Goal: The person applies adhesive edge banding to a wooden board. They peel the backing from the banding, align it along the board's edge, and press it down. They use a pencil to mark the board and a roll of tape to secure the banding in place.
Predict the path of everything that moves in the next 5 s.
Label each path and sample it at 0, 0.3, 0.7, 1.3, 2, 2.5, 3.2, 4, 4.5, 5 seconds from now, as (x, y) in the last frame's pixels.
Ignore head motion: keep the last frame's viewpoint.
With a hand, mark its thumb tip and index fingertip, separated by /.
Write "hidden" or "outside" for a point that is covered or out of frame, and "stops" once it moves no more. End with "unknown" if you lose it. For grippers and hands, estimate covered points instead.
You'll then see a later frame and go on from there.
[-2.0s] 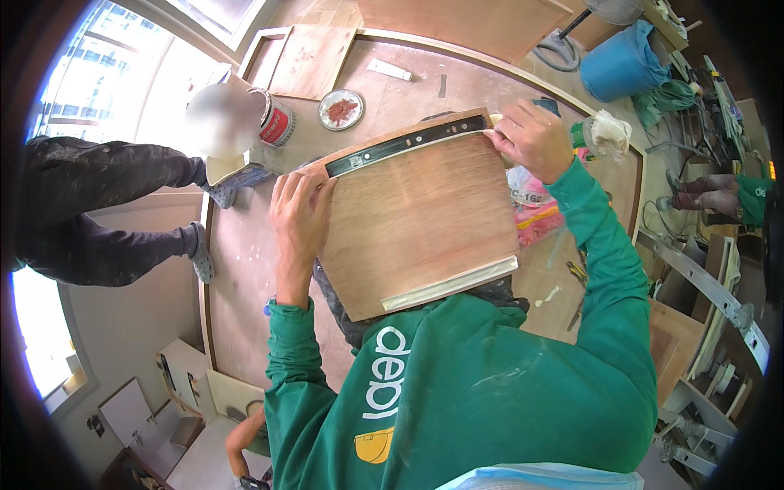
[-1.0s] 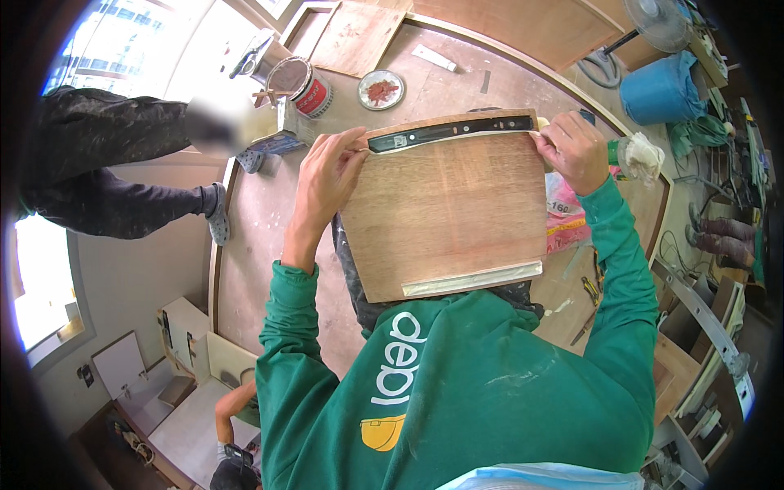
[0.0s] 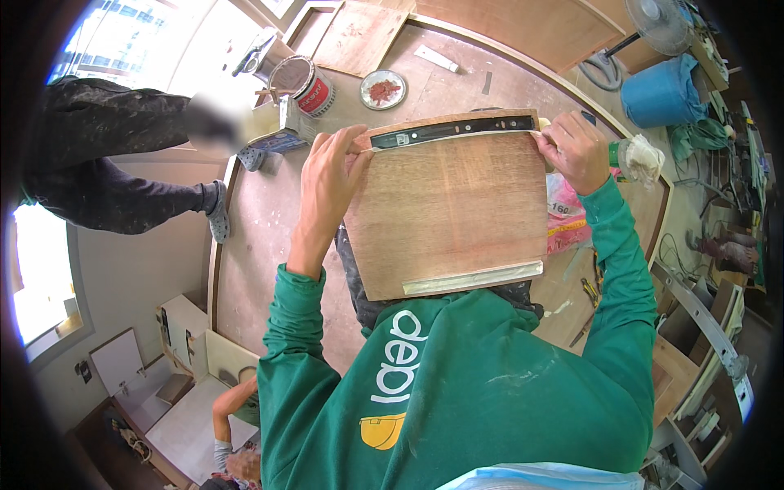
left hand: (369, 154)/(363, 128) (367, 156)/(363, 129) (363, 156)/(362, 126) (365, 158)/(363, 137) (366, 161)/(360, 152) (366, 164)/(361, 154) (366, 154)/(357, 144) (372, 157)/(366, 154) stops

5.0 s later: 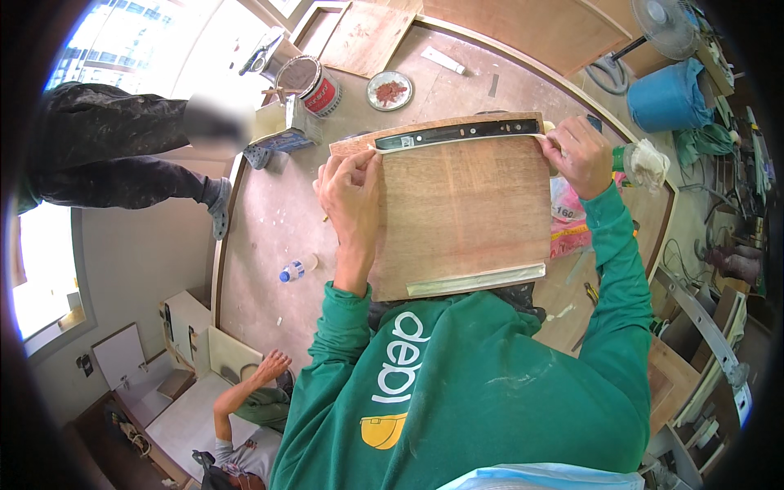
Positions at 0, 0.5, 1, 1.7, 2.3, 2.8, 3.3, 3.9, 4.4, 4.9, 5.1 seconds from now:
left hand: (376, 159)/(370, 153) (378, 153)/(372, 153) (384, 139)/(371, 150) (367, 146)/(363, 146) (382, 138)/(371, 147) (371, 147)/(368, 150) (370, 156)/(368, 154) (377, 162)/(364, 154) (386, 156)/(371, 151) (383, 157)/(372, 147) (379, 156)/(373, 147)

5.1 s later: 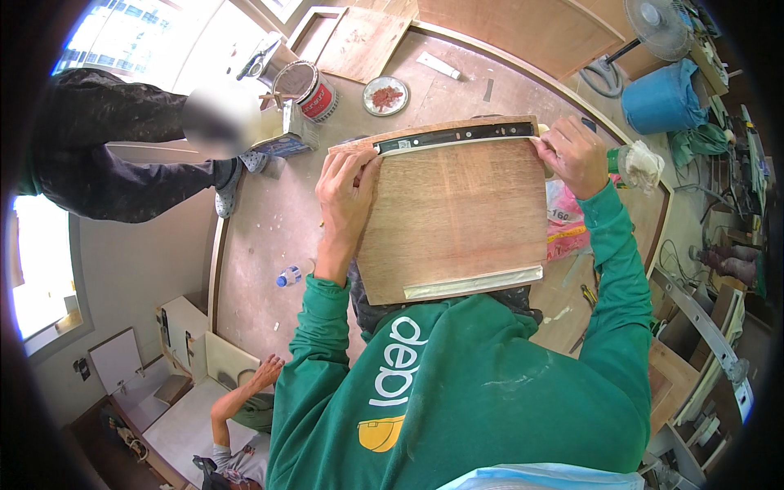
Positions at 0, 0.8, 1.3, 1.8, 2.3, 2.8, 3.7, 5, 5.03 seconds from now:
roll of masking tape: (544, 130) (544, 129) (544, 129) hidden hidden hidden (546, 134) (486, 266) (486, 266)
strip of masking tape: (453, 142) (454, 141) (455, 140) (456, 139) (466, 139) (435, 142) (450, 141) (405, 146) (405, 147)
left hand: (376, 161)/(370, 151) (377, 161)/(374, 153) (378, 162)/(378, 154) (376, 162)/(374, 157) (460, 152)/(462, 128) (531, 141)/(533, 131) (535, 137)/(529, 131) (514, 151)/(526, 132) (514, 152)/(526, 133)
right hand: (539, 143)/(551, 142) (541, 143)/(550, 141) (540, 144)/(550, 141) (535, 143)/(546, 139) (532, 141)/(539, 137) (537, 146)/(541, 139) (551, 145)/(553, 136) (531, 147)/(540, 131) (528, 145)/(535, 130)

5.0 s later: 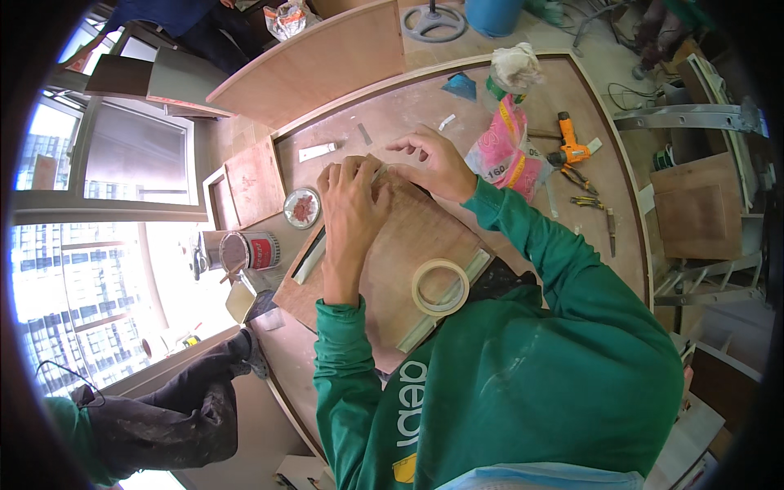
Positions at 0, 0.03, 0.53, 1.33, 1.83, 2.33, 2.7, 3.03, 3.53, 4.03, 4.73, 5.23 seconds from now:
strip of masking tape: (311, 260) (311, 261) (308, 263) (356, 198) (359, 195) (315, 251) (318, 246) (317, 248) (312, 260) (316, 251) stops
left hand: (386, 186)/(379, 165) (386, 187)/(379, 166) (384, 189)/(380, 163) (370, 192)/(353, 165) (374, 186)/(356, 174) (380, 167)/(366, 172) (377, 171)/(369, 173) (377, 173)/(370, 176) (363, 171)/(351, 177) (375, 168)/(364, 174) (371, 174)/(363, 180) (360, 182)/(361, 177)
right hand: (393, 171)/(390, 151) (390, 172)/(387, 154) (391, 169)/(394, 161) (385, 164)/(388, 157) (395, 153)/(385, 146) (407, 178)/(384, 165) (406, 180)/(381, 164) (398, 182)/(375, 166) (402, 180)/(381, 164) (392, 184)/(378, 167) (392, 186)/(374, 164) (377, 171)/(363, 164)

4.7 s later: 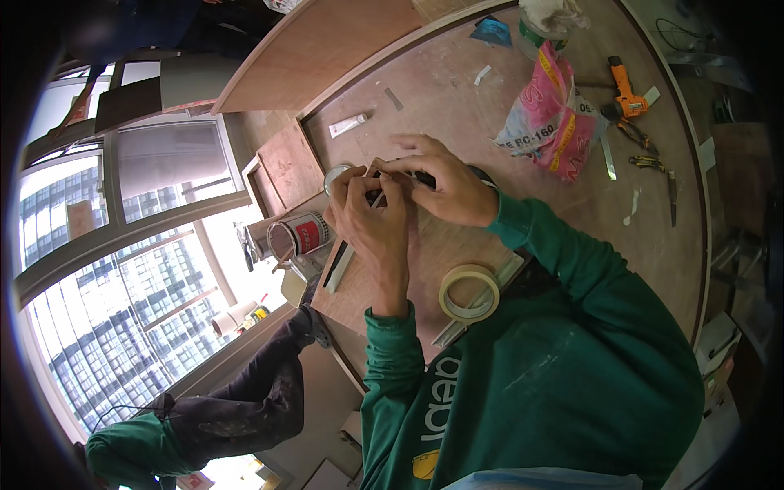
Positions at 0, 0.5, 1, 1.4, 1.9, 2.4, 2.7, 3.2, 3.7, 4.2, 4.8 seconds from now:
strip of masking tape: (341, 267) (341, 268) (340, 268) (339, 271) (337, 275) (376, 201) (359, 231) (362, 236) (368, 226) stops
left hand: (386, 177)/(379, 184) (376, 189)/(376, 181) (377, 192)/(379, 180) (375, 194)/(373, 178) (370, 194)/(362, 179) (360, 199)/(352, 184) (335, 239)/(326, 226) (326, 297)/(309, 293) (349, 282)/(338, 283) (348, 281)/(343, 281) (354, 269)/(341, 267)
right hand: (414, 184)/(389, 164) (394, 170)/(377, 166) (398, 171)/(391, 166) (395, 172)/(394, 163) (384, 177)/(384, 164) (411, 166)/(395, 161) (410, 186)/(388, 171) (412, 175)/(399, 160) (414, 160)/(404, 150) stops

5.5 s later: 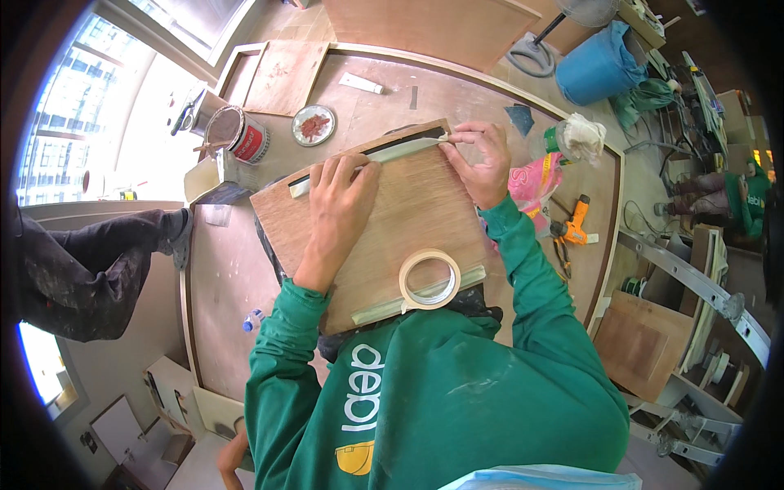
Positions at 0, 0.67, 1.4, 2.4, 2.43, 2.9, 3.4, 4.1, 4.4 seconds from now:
strip of masking tape: (381, 156) (382, 155) (385, 154) (357, 165) (356, 166) (356, 164) (366, 157) stops
left hand: (371, 176)/(376, 167) (370, 174)/(373, 166) (372, 170)/(375, 143) (300, 204)/(293, 191) (301, 201)/(295, 189) (307, 198)/(305, 189) (359, 177)/(357, 170) (353, 215)/(356, 198) (362, 215)/(364, 194)
right hand: (444, 146)/(453, 139) (441, 144)/(437, 137) (419, 157)/(417, 146) (403, 163)/(395, 156) (399, 164)/(391, 158) (400, 164)/(387, 159) (387, 170)/(372, 161) (418, 192)/(397, 177) (394, 193)/(363, 173)

